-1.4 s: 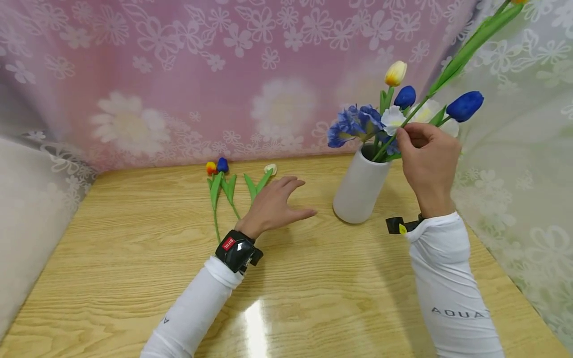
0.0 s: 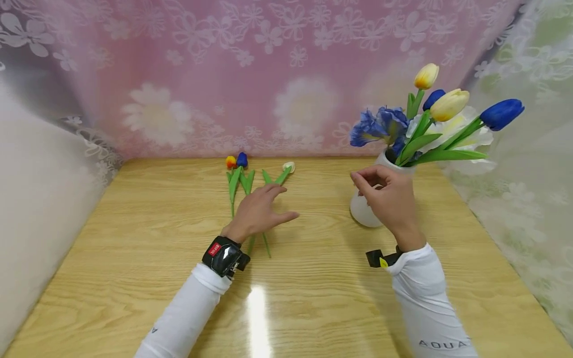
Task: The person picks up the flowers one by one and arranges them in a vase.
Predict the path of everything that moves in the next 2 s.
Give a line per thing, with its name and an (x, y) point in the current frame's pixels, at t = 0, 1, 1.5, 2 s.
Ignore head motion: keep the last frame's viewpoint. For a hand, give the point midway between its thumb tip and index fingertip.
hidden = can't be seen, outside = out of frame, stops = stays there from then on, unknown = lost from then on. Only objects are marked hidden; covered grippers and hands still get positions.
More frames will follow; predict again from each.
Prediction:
blue tulip: (247, 190) (247, 190) (248, 193) (257, 179)
left hand: (296, 202) (254, 214) (251, 219) (254, 212)
right hand: (357, 176) (264, 216) (262, 217) (268, 207)

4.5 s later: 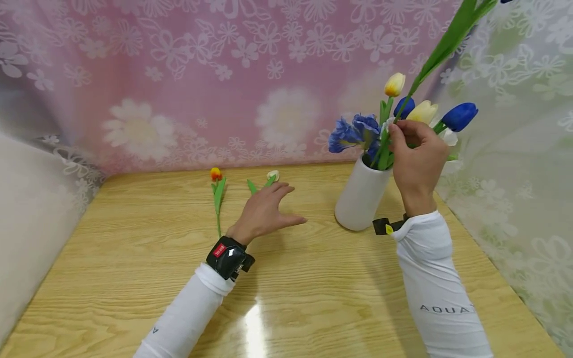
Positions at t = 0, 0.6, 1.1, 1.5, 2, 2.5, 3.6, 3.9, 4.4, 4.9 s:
blue tulip: (423, 74) (421, 77) (399, 151) stops
white tulip: (263, 187) (263, 187) (263, 187) (263, 187) (263, 187) (263, 187) (244, 204) (249, 202) (261, 175) (287, 146)
left hand: (303, 203) (298, 206) (292, 211) (278, 211) (254, 217) (238, 221) (230, 226) (232, 226) (247, 222) (263, 218)
right hand: (397, 123) (389, 133) (373, 171) (338, 186) (290, 211) (257, 225) (262, 229) (264, 227) (274, 206) (295, 183)

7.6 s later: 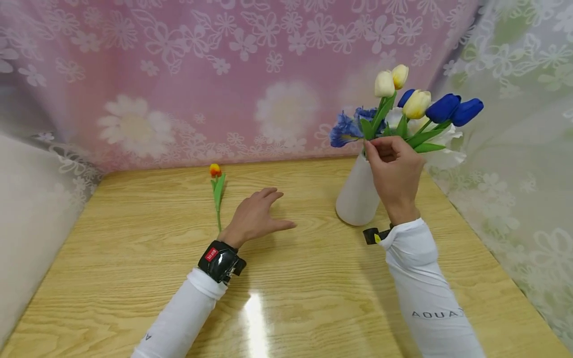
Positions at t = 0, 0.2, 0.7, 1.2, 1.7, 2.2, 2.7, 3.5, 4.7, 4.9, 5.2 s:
orange-red tulip: (218, 200) (218, 200) (218, 200) (218, 200) (218, 200) (218, 200) (216, 201) (218, 198) (302, 120) (322, 109) (353, 94)
left hand: (292, 209) (286, 209) (262, 212) (239, 214) (221, 221) (208, 227) (203, 230) (208, 227) (252, 211) (260, 208) (270, 207)
right hand: (372, 142) (353, 153) (307, 178) (273, 197) (243, 213) (227, 220) (222, 231) (230, 222) (305, 162) (322, 155) (346, 143)

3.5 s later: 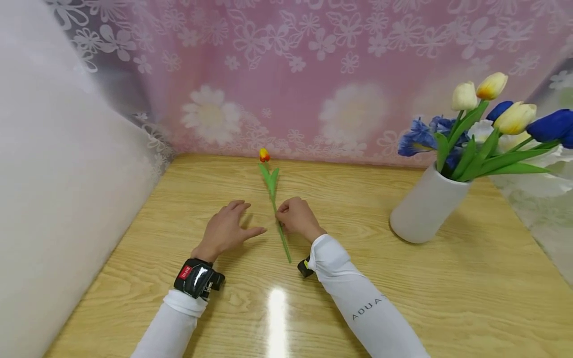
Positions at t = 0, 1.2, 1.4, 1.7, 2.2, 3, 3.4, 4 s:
orange-red tulip: (272, 191) (373, 123) (398, 113) (437, 99) (517, 75) (548, 82) (540, 87) (512, 124)
left hand: (261, 217) (305, 208) (312, 207) (323, 207) (342, 203) (348, 206) (344, 209) (340, 211)
right hand: (281, 216) (368, 167) (389, 161) (419, 152) (466, 139) (496, 132) (488, 137) (486, 140)

